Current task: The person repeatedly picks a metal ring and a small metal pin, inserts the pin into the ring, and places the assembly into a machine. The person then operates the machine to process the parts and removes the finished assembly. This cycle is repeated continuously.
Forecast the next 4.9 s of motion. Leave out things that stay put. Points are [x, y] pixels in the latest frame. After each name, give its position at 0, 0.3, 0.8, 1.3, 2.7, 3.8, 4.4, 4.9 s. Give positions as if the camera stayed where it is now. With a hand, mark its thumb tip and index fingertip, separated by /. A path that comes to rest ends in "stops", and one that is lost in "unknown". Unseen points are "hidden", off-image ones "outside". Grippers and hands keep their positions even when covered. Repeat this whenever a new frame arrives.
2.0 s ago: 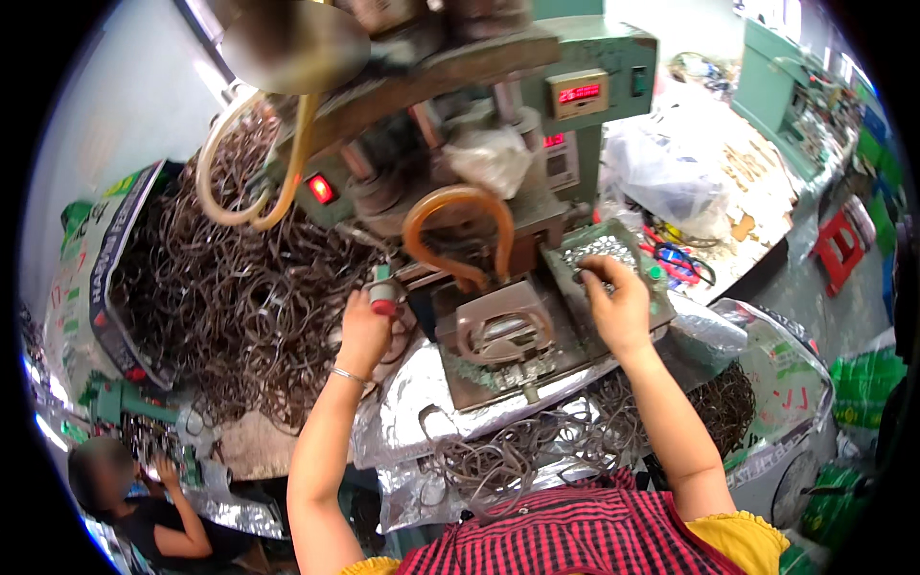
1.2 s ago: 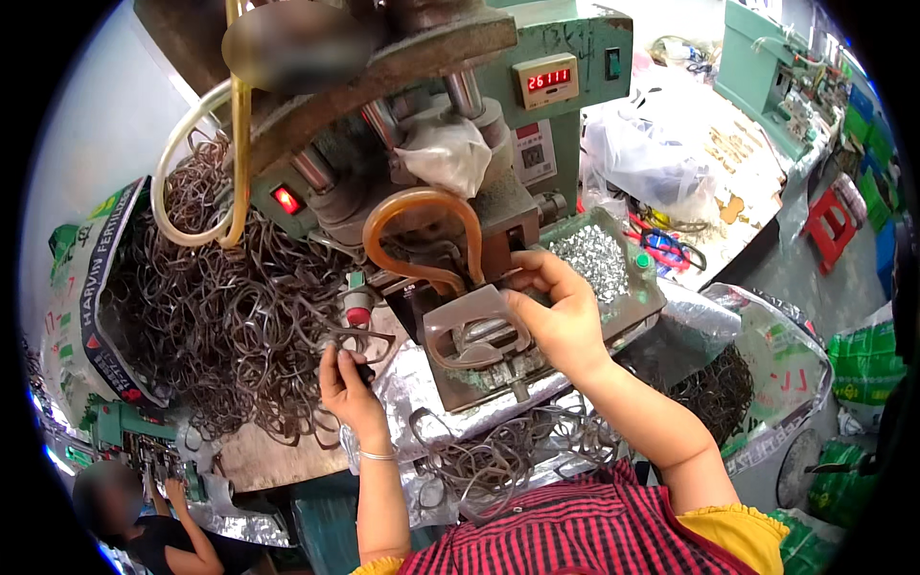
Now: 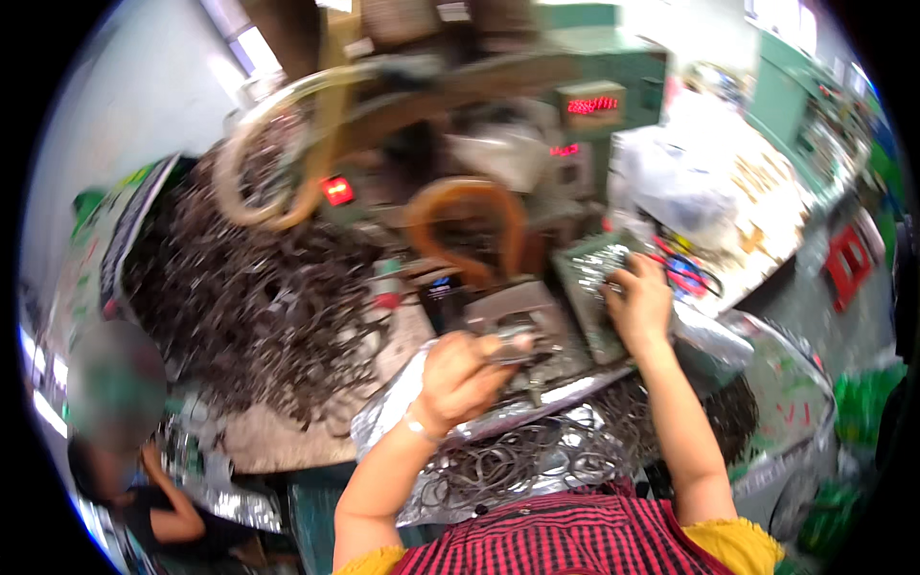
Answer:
brown eyeglass frame: hidden hidden hidden [361, 331] [495, 325] [574, 323] [521, 386] hidden
brown eyeglass frame: hidden hidden hidden hidden hidden hidden [337, 313] [491, 308]
left hand: [507, 365]/[518, 356] [467, 394]/[470, 373] [316, 291]/[323, 283] [350, 318]/[342, 322] [497, 349]/[517, 352] [300, 306]/[294, 305] [352, 337]/[335, 314] [478, 357]/[505, 336]
right hand: [612, 290]/[616, 279] [636, 278]/[640, 273] [633, 289]/[635, 281] [572, 309]/[570, 289] [636, 279]/[640, 279] [667, 321]/[664, 312] [530, 307]/[535, 271] [623, 302]/[631, 286]

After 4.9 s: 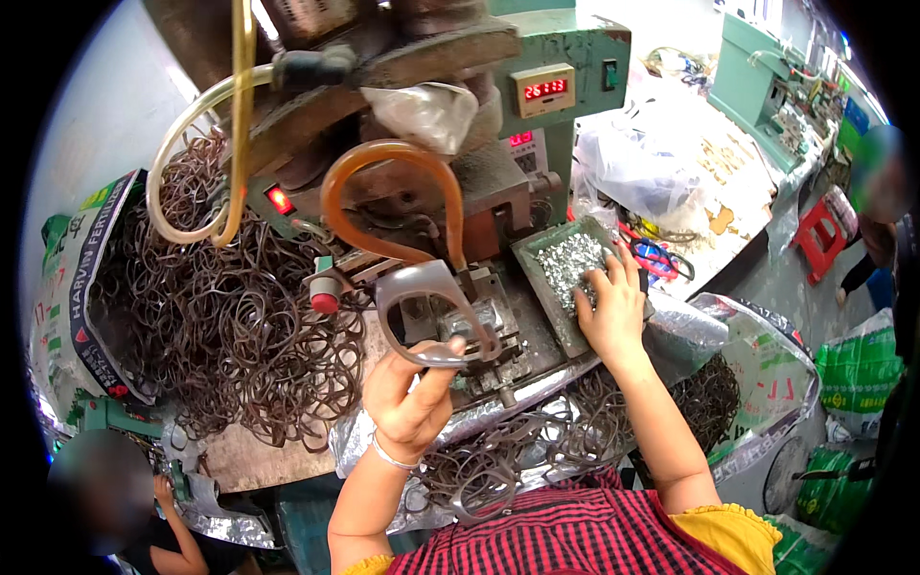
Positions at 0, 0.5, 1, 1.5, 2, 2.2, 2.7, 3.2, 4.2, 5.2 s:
brown eyeglass frame: [434, 316] [462, 334] [474, 332] [474, 332] [474, 332] [464, 337] hidden hidden hidden hidden
brown eyeglass frame: hidden hidden hidden hidden [358, 350] [358, 364] [286, 330] [446, 339] [526, 305] [490, 424]
left hand: [435, 364]/[458, 342] [449, 351]/[474, 346] [280, 420]/[265, 405] [311, 382]/[296, 396] [332, 347]/[327, 341] [334, 357]/[331, 347] [332, 361]/[320, 345] [454, 362]/[473, 349] [335, 355]/[344, 340] [284, 333]/[286, 318]
right hand: [583, 291]/[591, 274] [581, 273]/[585, 267] [587, 258]/[586, 248] [596, 275]/[597, 268] [554, 307]/[546, 297] [491, 302]/[491, 271] [484, 328]/[484, 270] [580, 267]/[588, 258] [567, 256]/[564, 246] [479, 308]/[482, 252]

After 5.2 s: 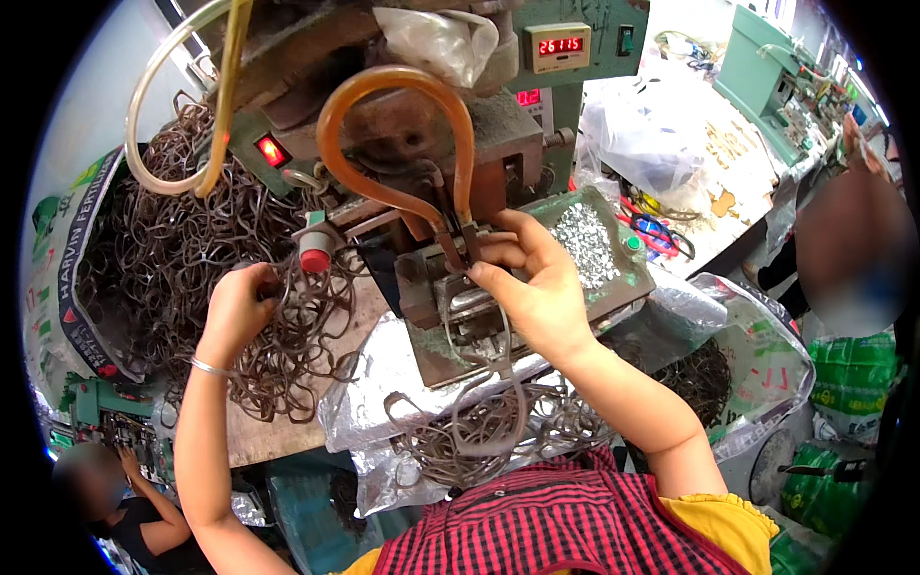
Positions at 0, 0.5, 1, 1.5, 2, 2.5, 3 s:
brown eyeglass frame: hidden [345, 261] [279, 289] [451, 293] [431, 318] [578, 204] [578, 204]
left hand: [274, 299]/[276, 285] [309, 265]/[314, 256] [297, 349]/[284, 332] [451, 331]/[476, 311] [444, 324]/[466, 324] [334, 361]/[332, 350] [421, 456]/[417, 450]
right hand: [478, 271]/[483, 214] [560, 245]/[555, 203] [613, 291]/[621, 269] [581, 253]/[582, 242] [602, 231]/[604, 225] [595, 226]/[587, 210] [580, 222]/[578, 205]

